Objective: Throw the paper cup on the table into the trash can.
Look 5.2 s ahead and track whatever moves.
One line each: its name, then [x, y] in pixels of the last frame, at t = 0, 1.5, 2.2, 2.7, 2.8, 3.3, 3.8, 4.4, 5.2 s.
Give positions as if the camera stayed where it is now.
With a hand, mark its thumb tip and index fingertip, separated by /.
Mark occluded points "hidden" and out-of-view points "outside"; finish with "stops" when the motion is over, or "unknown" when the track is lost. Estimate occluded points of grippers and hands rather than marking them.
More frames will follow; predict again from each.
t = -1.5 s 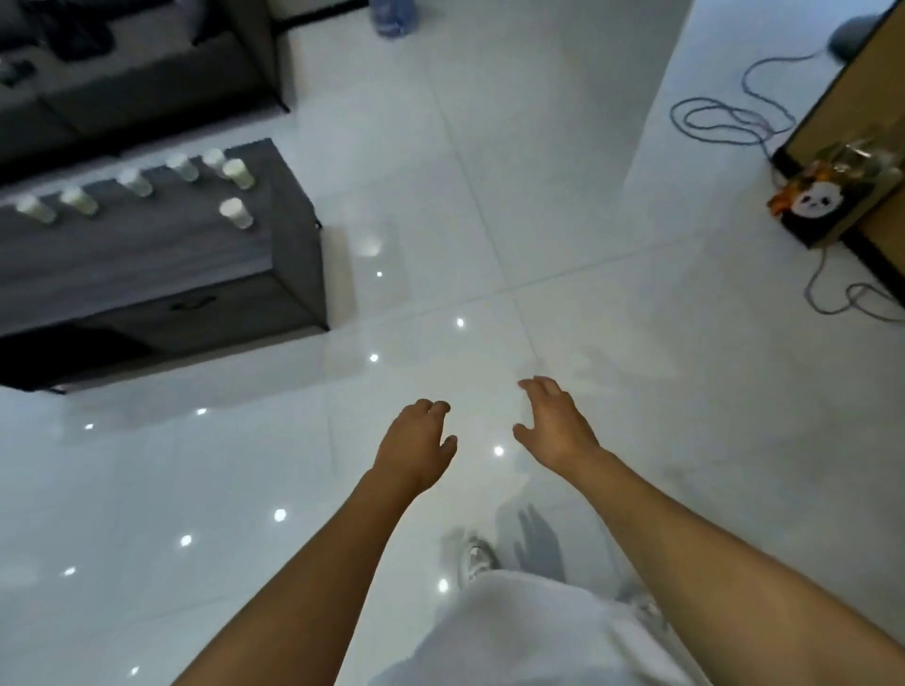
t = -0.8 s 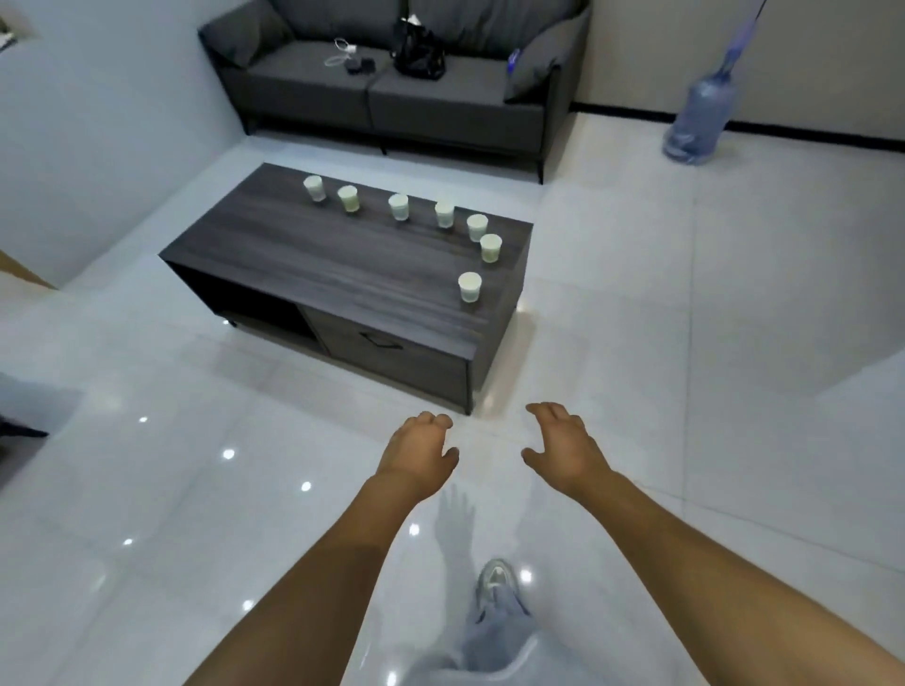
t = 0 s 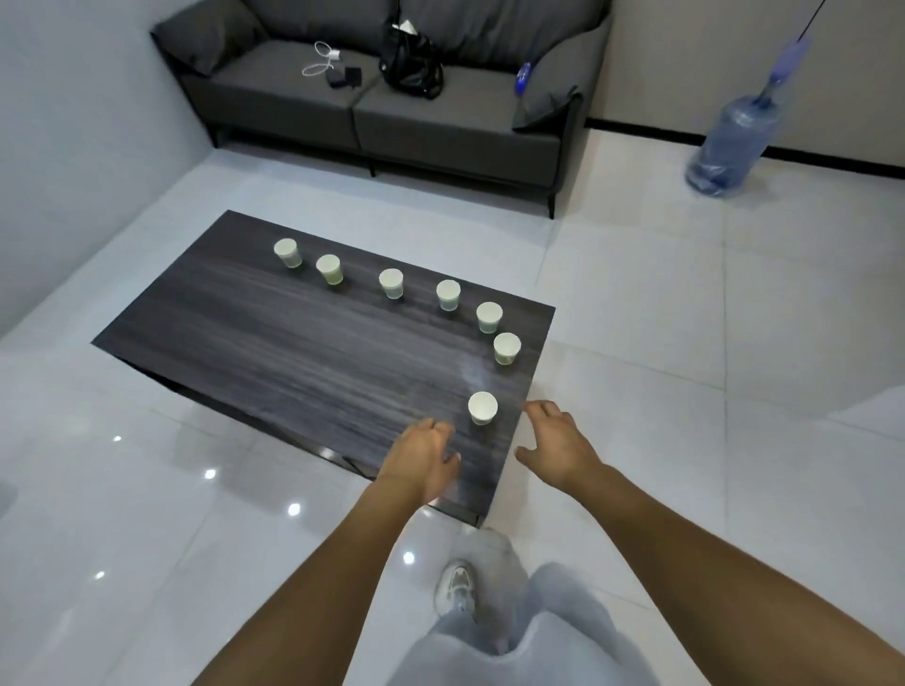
white paper cup: [482, 409] [482, 400] [480, 385] [530, 369] [576, 375] outside hidden hidden hidden
green-sided paper cup: [506, 348] [501, 352] [520, 347] [602, 374] [649, 399] outside hidden hidden hidden
left hand: [458, 449]/[447, 427] [501, 395]/[484, 383] [489, 385]/[475, 366] [535, 381]/[534, 352] [579, 389]/[581, 358] outside unknown
right hand: [514, 445]/[520, 403] [508, 361]/[488, 342] [518, 353]/[512, 334] [599, 382]/[603, 345] [644, 410]/[656, 369] outside unknown

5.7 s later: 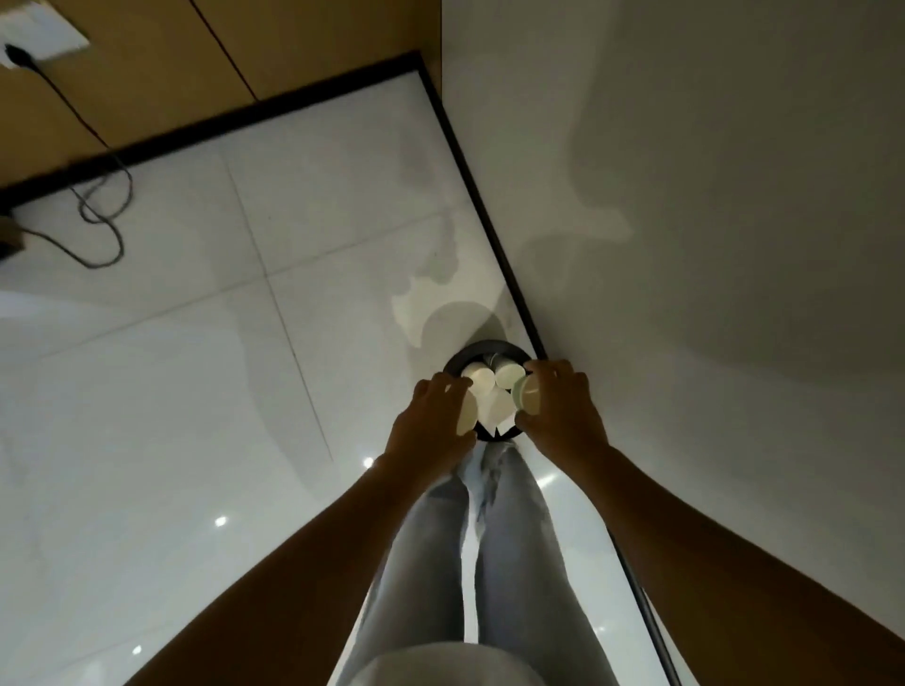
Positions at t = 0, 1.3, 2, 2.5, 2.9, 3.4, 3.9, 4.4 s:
white paper cup: [467, 412] [481, 388] hidden hidden hidden hidden hidden hidden
green-sided paper cup: [527, 395] [499, 377] hidden hidden hidden hidden hidden hidden
left hand: [479, 423]/[468, 374] [477, 409]/[477, 374] [390, 451]/[361, 416] outside outside outside unknown
right hand: [518, 408]/[529, 360] [495, 391]/[497, 354] [445, 457]/[420, 406] outside outside outside unknown

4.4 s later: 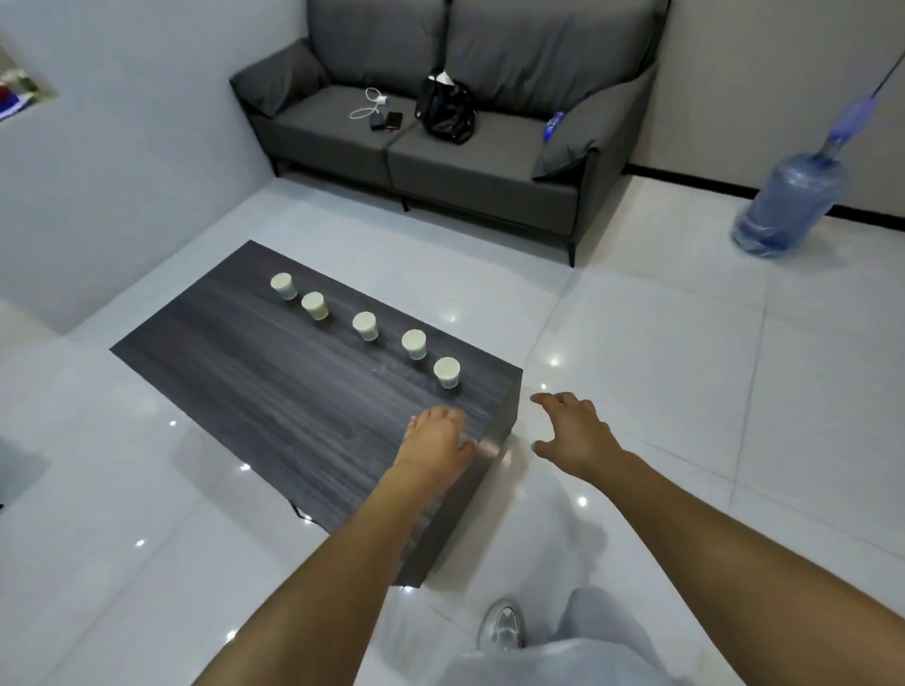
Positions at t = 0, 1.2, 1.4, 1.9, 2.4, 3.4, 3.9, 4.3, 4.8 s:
white paper cup: [447, 372] [447, 372] [447, 372] [447, 374] [448, 375] [563, 577] outside outside hidden
white paper cup: [414, 344] [414, 344] [414, 344] [414, 344] [424, 348] [492, 535] outside outside hidden
left hand: [470, 437]/[458, 415] [420, 306]/[406, 311] [410, 320]/[396, 330] [435, 334]/[423, 344] [461, 364]/[437, 369] [571, 569]/[548, 598] outside unknown
right hand: [536, 439]/[535, 393] [443, 288]/[424, 276] [430, 292]/[409, 287] [420, 317]/[394, 323] [433, 344]/[413, 358] [510, 520]/[480, 569] outside outside unknown

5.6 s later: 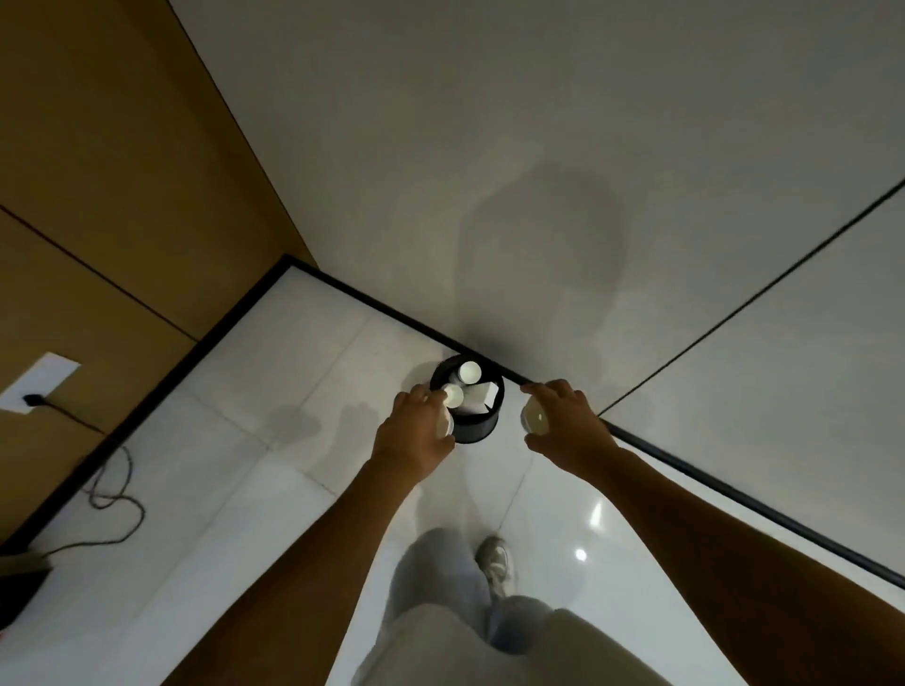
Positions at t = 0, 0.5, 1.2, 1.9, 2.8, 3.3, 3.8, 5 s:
white paper cup: [444, 421] [438, 350] [460, 376] [457, 392] hidden hidden hidden hidden
white paper cup: [533, 416] [483, 330] [482, 357] [467, 375] hidden hidden hidden hidden
left hand: [452, 431]/[444, 387] [446, 349]/[432, 325] [466, 380]/[451, 368] [468, 409]/[454, 384] [427, 405]/[404, 405] outside outside unknown
right hand: [530, 438]/[525, 384] [479, 342]/[475, 309] [482, 364]/[470, 346] [470, 386]/[454, 368] [436, 386]/[411, 375] outside outside unknown

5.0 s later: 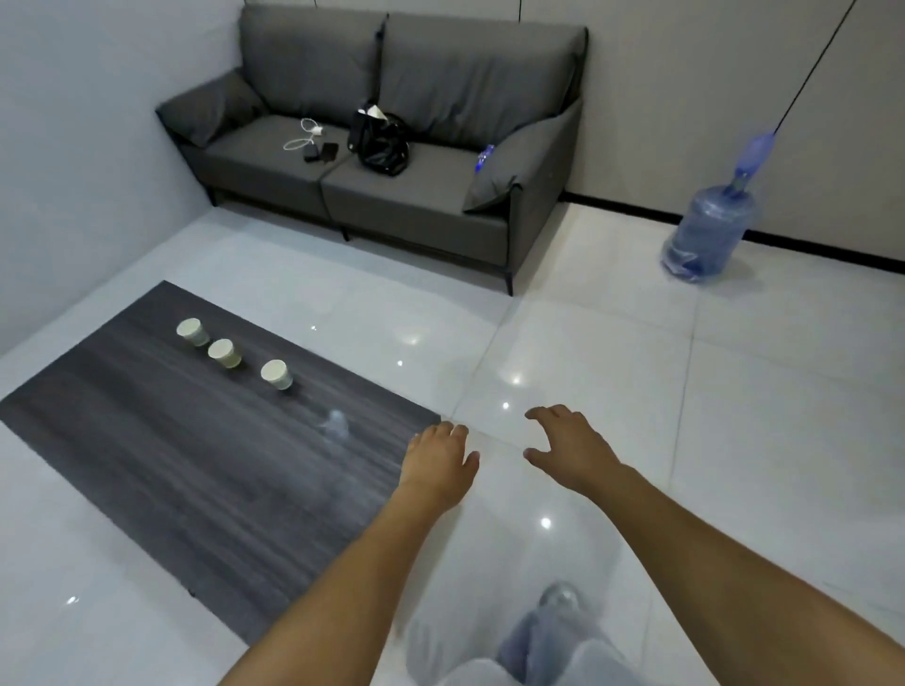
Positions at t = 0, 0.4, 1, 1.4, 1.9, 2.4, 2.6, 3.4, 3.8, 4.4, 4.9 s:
white paper cup: [277, 373] [277, 373] [277, 373] [277, 373] [277, 373] [277, 373] [277, 373] [277, 359] [299, 328] [478, 319] [579, 471]
green-sided paper cup: [225, 354] [225, 354] [225, 354] [225, 354] [225, 354] [225, 354] [225, 354] [237, 347] [242, 341] [420, 355] [484, 523]
left hand: [473, 452]/[460, 439] [472, 306]/[456, 302] [379, 234]/[364, 238] [313, 234]/[301, 244] [245, 270]/[238, 287] [226, 315]/[225, 332] [233, 330]/[232, 347] [283, 352]/[265, 372] [299, 317]/[293, 340] [473, 307]/[483, 333] [568, 452]/[587, 498]
right hand: [526, 446]/[528, 408] [525, 286]/[519, 264] [408, 211]/[396, 199] [329, 206]/[312, 201] [234, 242]/[212, 246] [199, 288]/[180, 301] [202, 309]/[181, 324] [239, 337]/[232, 356] [242, 326]/[239, 351] [416, 340]/[427, 371] [483, 500]/[494, 557]

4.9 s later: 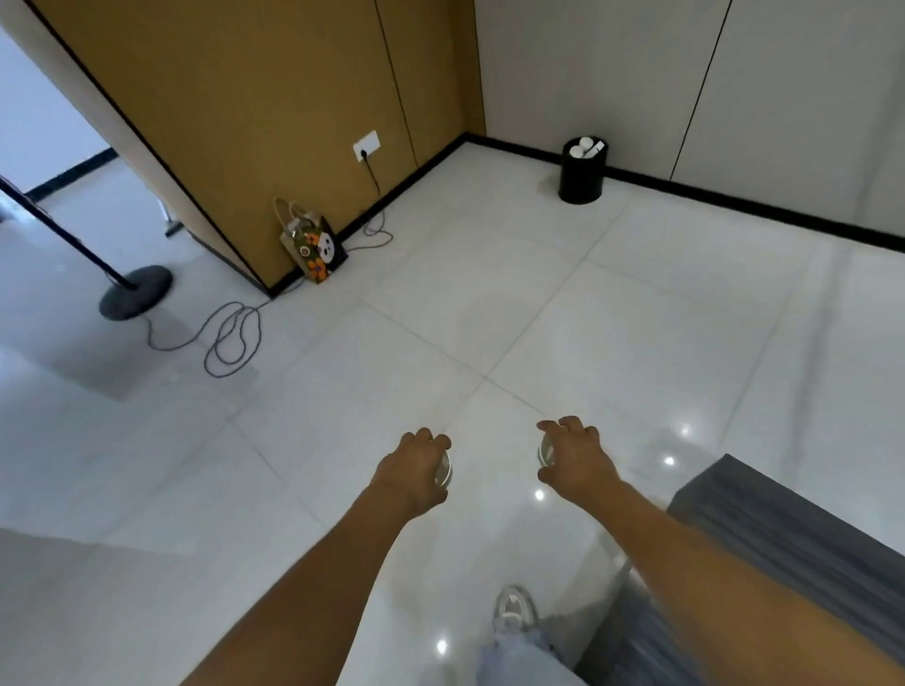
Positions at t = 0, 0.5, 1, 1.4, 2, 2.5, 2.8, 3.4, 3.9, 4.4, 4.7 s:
white paper cup: [443, 468] [484, 274] [529, 153] [572, 74] [568, 34] [580, 40] [583, 58] [577, 140] [576, 155] stops
green-sided paper cup: [546, 451] [558, 263] [597, 139] [625, 66] [606, 26] [605, 27] [600, 48] [589, 130] [584, 136] stops
left hand: [446, 485]/[448, 440] [485, 278]/[489, 254] [528, 153]/[534, 139] [573, 73]/[575, 61] [571, 32]/[570, 24] [582, 35]/[576, 33] [586, 52]/[577, 53] [585, 141]/[578, 137] [582, 156]/[577, 148] [582, 138]/[571, 134] [577, 100]/[564, 102]
right hand: [544, 468]/[541, 420] [553, 272]/[557, 242] [593, 143]/[599, 123] [621, 69]/[626, 54] [603, 28]/[606, 20] [605, 27]/[601, 24] [600, 48]/[595, 46] [589, 132]/[583, 128] [584, 152]/[577, 143] [587, 136]/[579, 130] [587, 96]/[578, 95]

